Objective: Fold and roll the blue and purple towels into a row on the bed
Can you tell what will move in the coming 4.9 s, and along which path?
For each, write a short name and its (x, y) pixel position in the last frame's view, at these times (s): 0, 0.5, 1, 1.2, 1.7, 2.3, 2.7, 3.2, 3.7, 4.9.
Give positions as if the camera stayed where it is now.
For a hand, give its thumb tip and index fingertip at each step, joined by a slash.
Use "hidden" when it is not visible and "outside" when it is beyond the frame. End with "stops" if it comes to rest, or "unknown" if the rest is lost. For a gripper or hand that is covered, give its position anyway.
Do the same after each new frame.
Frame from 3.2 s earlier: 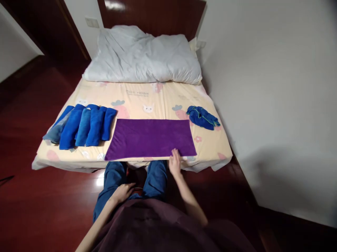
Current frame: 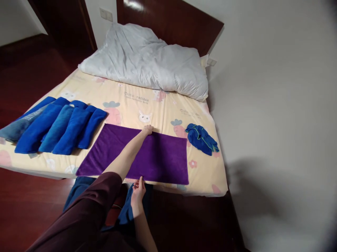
purple towel: (140, 154) (140, 155) (144, 159) (141, 158) (158, 139) (141, 153) (137, 157) (121, 209) (120, 163) (131, 147)
left hand: (152, 133)/(152, 131) (152, 128)/(152, 126) (152, 123)/(153, 122) (151, 116)/(151, 116) (112, 87)/(110, 78) (4, 44)/(23, 34) outside/(9, 30) outside (64, 114)/(64, 103) (95, 162)/(95, 155)
right hand: (142, 178)/(137, 180) (131, 181)/(129, 181) (140, 191)/(129, 193) (153, 194)/(154, 191) (237, 178)/(234, 162) (264, 176)/(274, 174) (288, 230)/(301, 209) outside (182, 154)/(197, 149) (152, 172)/(157, 172)

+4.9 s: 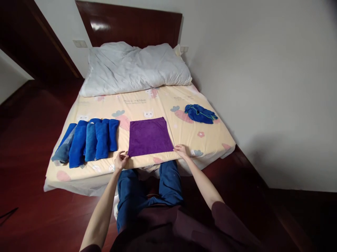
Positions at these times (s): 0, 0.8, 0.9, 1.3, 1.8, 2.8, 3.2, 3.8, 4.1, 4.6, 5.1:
purple towel: (150, 137) (150, 144) (150, 145) (150, 143) (149, 145) (149, 143) (150, 144) (150, 142) (149, 142) (150, 142) (151, 126)
left hand: (128, 155)/(125, 152) (138, 150)/(139, 145) (137, 150)/(138, 144) (137, 150)/(138, 144) (135, 128)/(137, 127) (131, 124)/(131, 124) unknown
right hand: (172, 149)/(176, 148) (159, 140)/(156, 136) (157, 137)/(154, 134) (169, 126)/(167, 124) (164, 129)/(162, 128) (165, 124)/(164, 124) (163, 123)/(164, 124) (165, 123)/(165, 124) (166, 123)/(166, 124) (165, 123)/(166, 124) (182, 113)/(182, 114)

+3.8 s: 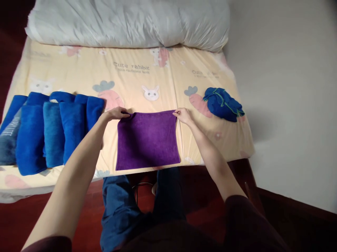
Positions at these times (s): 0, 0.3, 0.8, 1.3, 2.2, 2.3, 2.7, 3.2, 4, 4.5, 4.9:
purple towel: (148, 140) (147, 140) (149, 141) (159, 149) (150, 182) (147, 156) (146, 131) stops
left hand: (130, 116)/(129, 117) (129, 120)/(130, 120) (126, 115)/(128, 117) (77, 127)/(84, 119) (87, 147)/(86, 136) (106, 125)/(103, 122) (121, 103)/(122, 102) (121, 158)/(117, 151) (114, 164)/(113, 154) (131, 170)/(131, 159) (150, 147)/(151, 136)
right hand: (173, 113)/(173, 114) (175, 114)/(174, 116) (174, 114)/(175, 116) (234, 128)/(229, 127) (212, 139)/(208, 135) (187, 123)/(188, 123) (173, 108)/(172, 106) (178, 151)/(180, 147) (174, 157)/(176, 148) (161, 163)/(161, 152) (150, 149)/(150, 138)

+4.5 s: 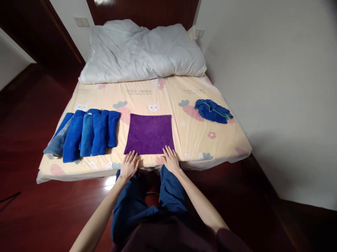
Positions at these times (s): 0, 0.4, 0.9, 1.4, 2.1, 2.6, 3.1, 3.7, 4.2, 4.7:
left hand: (139, 159)/(139, 152) (153, 142)/(154, 135) (142, 157)/(144, 149) (137, 150)/(142, 149) (126, 153)/(126, 152) (123, 155)/(123, 151) (139, 147)/(141, 139) (142, 123)/(139, 116) (153, 141)/(155, 133) (129, 157)/(133, 148)
right hand: (162, 155)/(162, 147) (153, 144)/(153, 136) (169, 141)/(171, 136) (169, 146)/(173, 147) (171, 156)/(173, 147) (174, 154)/(175, 151) (164, 142)/(165, 135) (163, 124)/(165, 118) (156, 137)/(156, 128) (172, 155)/(168, 149)

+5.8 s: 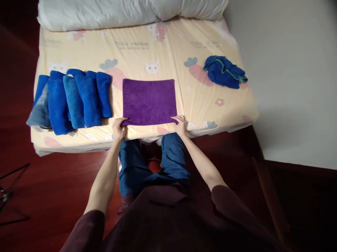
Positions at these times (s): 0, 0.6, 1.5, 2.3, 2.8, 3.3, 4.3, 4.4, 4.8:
purple towel: (150, 102) (148, 103) (148, 104) (148, 110) (148, 107) (148, 106) stops
left hand: (124, 125)/(128, 119) (121, 119)/(123, 122) (121, 120)/(123, 121) (120, 137)/(124, 134) (121, 129)/(122, 127) (120, 121)/(120, 121) (143, 129)/(145, 121) (139, 124)/(141, 120) (133, 117)/(134, 118)
right hand: (176, 122)/(170, 118) (175, 115)/(175, 119) (174, 116)/(175, 121) (178, 130)/(173, 129) (177, 122)/(176, 121) (177, 116)/(176, 118) (165, 127)/(161, 120) (168, 121)/(165, 116) (168, 118)/(168, 116)

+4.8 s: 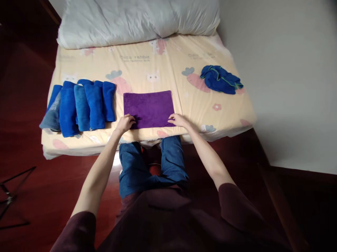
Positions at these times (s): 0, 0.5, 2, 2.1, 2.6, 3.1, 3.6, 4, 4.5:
left hand: (135, 121)/(135, 122) (141, 130)/(143, 121) (126, 131)/(129, 127) (126, 130)/(128, 127) (124, 127)/(125, 127) (125, 126)/(124, 124) (128, 129)/(124, 130) (123, 128)/(122, 130) (126, 128)/(122, 128)
right hand: (167, 122)/(168, 120) (162, 127)/(159, 119) (176, 126)/(171, 122) (175, 125)/(171, 122) (173, 121)/(175, 125) (172, 120)/(177, 125) (171, 121)/(174, 124) stops

